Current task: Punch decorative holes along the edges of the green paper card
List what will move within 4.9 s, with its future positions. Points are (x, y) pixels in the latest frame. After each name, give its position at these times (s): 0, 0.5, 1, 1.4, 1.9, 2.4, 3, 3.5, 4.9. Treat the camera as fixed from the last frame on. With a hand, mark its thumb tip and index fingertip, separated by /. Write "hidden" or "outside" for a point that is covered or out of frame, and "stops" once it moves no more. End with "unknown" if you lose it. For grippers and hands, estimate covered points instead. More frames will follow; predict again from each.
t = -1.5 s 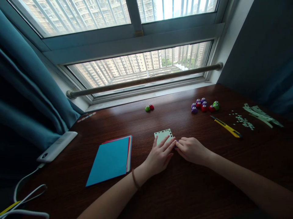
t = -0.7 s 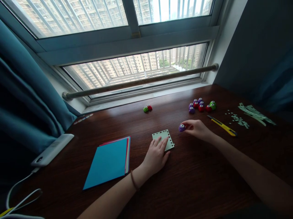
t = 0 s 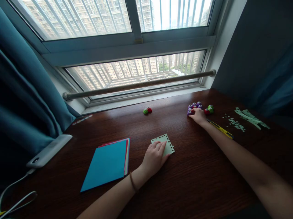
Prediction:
red craft punch: (150, 110) (150, 110) (150, 110) (150, 110) (150, 110) (150, 110) (150, 110) (150, 110) (165, 113)
tiny green paper cutout: hidden (173, 147) (172, 147) (173, 147) (179, 135) hidden hidden hidden hidden
right hand: (190, 115)/(191, 112) (187, 116)/(188, 112) (173, 147)/(173, 146) (173, 147)/(175, 147) (180, 134)/(181, 135) (228, 113)/(228, 115) (219, 110)/(219, 111) (159, 112)/(157, 110) (163, 113)/(164, 114)

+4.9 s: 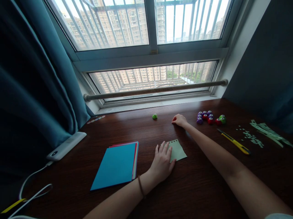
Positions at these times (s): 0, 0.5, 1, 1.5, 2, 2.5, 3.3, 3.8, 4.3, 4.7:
light green paper card: (175, 151) (175, 151) (175, 151) (170, 145) (170, 148) (172, 147) (174, 148) stops
red craft punch: (174, 119) (231, 112) (213, 124) (193, 136) (186, 138) (186, 140) (185, 141) (185, 139) (184, 143) (183, 143)
left hand: (175, 159)/(173, 148) (174, 159)/(170, 145) (174, 159)/(171, 145) (169, 149)/(164, 137) (167, 147)/(168, 143) (171, 151)/(169, 141) (172, 153)/(171, 142) (172, 153)/(170, 142) (173, 153)/(171, 143) (174, 156)/(173, 144)
right hand: (172, 120)/(173, 120) (220, 117)/(222, 117) unknown

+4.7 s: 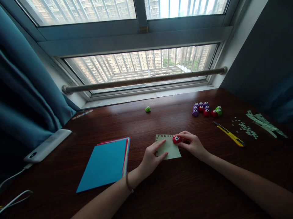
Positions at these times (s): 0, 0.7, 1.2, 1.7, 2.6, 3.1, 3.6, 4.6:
light green paper card: (168, 147) (170, 150) (169, 151) (169, 151) (171, 153) (171, 153) (171, 153) (165, 157)
red craft punch: (176, 140) (175, 142) (175, 142) (175, 142) (178, 142) (178, 141) (177, 140) (181, 133)
left hand: (167, 153)/(166, 140) (169, 154)/(170, 145) (169, 158)/(168, 144) (169, 158)/(169, 143) (178, 151)/(180, 140) (176, 149)/(180, 144) (175, 150)/(179, 139) (160, 153)/(165, 143)
right hand: (177, 144)/(175, 137) (177, 145)/(174, 140) (177, 145)/(174, 140) (176, 145)/(174, 140) (176, 138)/(173, 131) (176, 138)/(174, 131) (175, 138)/(174, 132) (182, 129)/(179, 131)

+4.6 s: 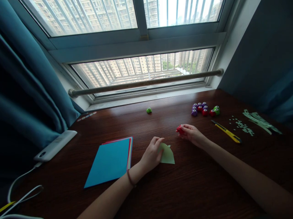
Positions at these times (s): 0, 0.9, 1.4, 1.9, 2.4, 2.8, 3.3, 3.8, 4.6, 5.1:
light green paper card: (166, 153) (163, 159) (176, 165) (173, 168) (169, 155) (168, 166) (169, 162) (170, 160) (156, 135) (153, 135)
red craft punch: (180, 130) (201, 115) stops
left hand: (162, 150)/(166, 141) (164, 151)/(164, 150) (169, 153)/(172, 151) (168, 150)/(167, 153) (160, 142)/(160, 146) (166, 148)/(165, 148) (169, 153)/(167, 143) (166, 151)/(168, 142) (151, 135)/(150, 133) (148, 134)/(147, 133)
right hand: (181, 127)/(179, 129) (198, 116)/(199, 112) (172, 152)/(170, 147) (170, 152)/(170, 152) (171, 150)/(172, 150) (176, 138)/(175, 139) (220, 116)/(221, 116) (226, 115)/(224, 113) (161, 122)/(161, 125) (144, 114)/(144, 111)

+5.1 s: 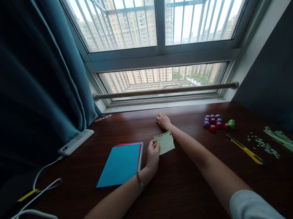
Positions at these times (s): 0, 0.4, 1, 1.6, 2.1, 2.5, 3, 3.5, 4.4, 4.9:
light green paper card: (164, 143) (166, 144) (178, 153) (180, 155) (181, 157) (180, 157) (180, 157) (179, 156) (179, 154) (181, 156)
green craft punch: (158, 117) (176, 127) (198, 147) (195, 150) (195, 150) (195, 150) (194, 150) stops
left hand: (160, 141)/(159, 140) (161, 142)/(160, 141) (172, 150)/(170, 149) (174, 151)/(170, 150) (174, 153)/(171, 152) (174, 155)/(171, 153) (174, 154)/(171, 153) (174, 153)/(171, 152) (173, 151)/(171, 150) (175, 153)/(173, 154)
right hand: (156, 120)/(155, 118) (172, 131)/(172, 126) (195, 153)/(192, 144) (193, 157)/(191, 148) stops

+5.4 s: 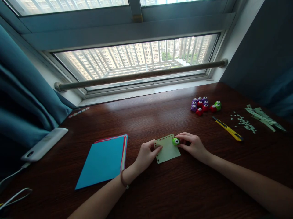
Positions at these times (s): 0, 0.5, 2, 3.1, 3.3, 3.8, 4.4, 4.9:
green craft punch: (175, 142) (175, 143) (176, 144) hidden hidden hidden hidden (181, 132)
left hand: (162, 147)/(158, 152) (162, 148)/(159, 152) (165, 150)/(156, 135) (178, 159)/(180, 143) (179, 159)/(181, 143) (179, 159)/(180, 142) (173, 157)/(176, 140) (165, 158)/(165, 141)
right hand: (179, 144)/(175, 139) (179, 146)/(174, 141) (178, 148)/(175, 142) (181, 150)/(174, 142) (182, 150)/(174, 142) (181, 150)/(174, 141) (180, 147)/(173, 144) (183, 135)/(182, 128)

